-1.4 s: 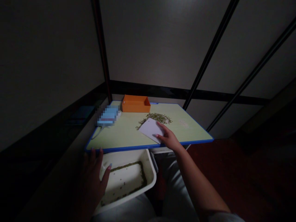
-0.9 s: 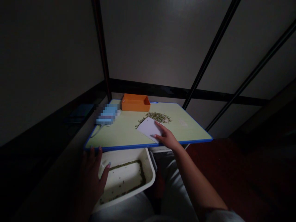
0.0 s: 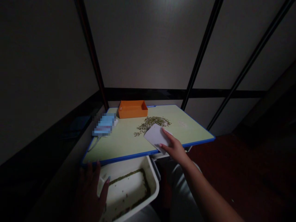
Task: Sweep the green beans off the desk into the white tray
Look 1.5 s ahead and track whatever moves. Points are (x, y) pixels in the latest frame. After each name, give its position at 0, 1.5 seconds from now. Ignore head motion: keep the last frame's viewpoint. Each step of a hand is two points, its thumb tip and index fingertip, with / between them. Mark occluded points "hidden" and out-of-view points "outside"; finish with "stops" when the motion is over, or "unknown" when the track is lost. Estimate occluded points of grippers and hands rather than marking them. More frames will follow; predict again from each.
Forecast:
white plastic scraper: (157, 137) (118, 154)
right hand: (160, 144)/(162, 128) (112, 177)/(98, 168)

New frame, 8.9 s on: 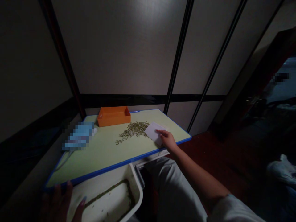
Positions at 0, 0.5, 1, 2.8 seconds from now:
white plastic scraper: (155, 133) (158, 131) (164, 135) (156, 126)
white plastic tray: hidden hidden (114, 198) (125, 190)
right hand: (160, 135)/(155, 131) (162, 134)/(158, 129) (169, 136)/(165, 131) (162, 126)/(161, 120)

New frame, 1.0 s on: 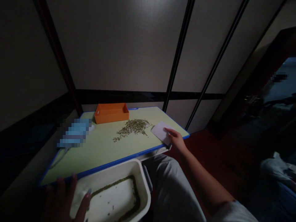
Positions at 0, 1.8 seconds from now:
white plastic scraper: (162, 133) (155, 124)
white plastic tray: (111, 195) (123, 187)
left hand: (86, 198)/(76, 177) (87, 193)/(91, 168)
right hand: (167, 134)/(164, 129) (161, 124)/(160, 118)

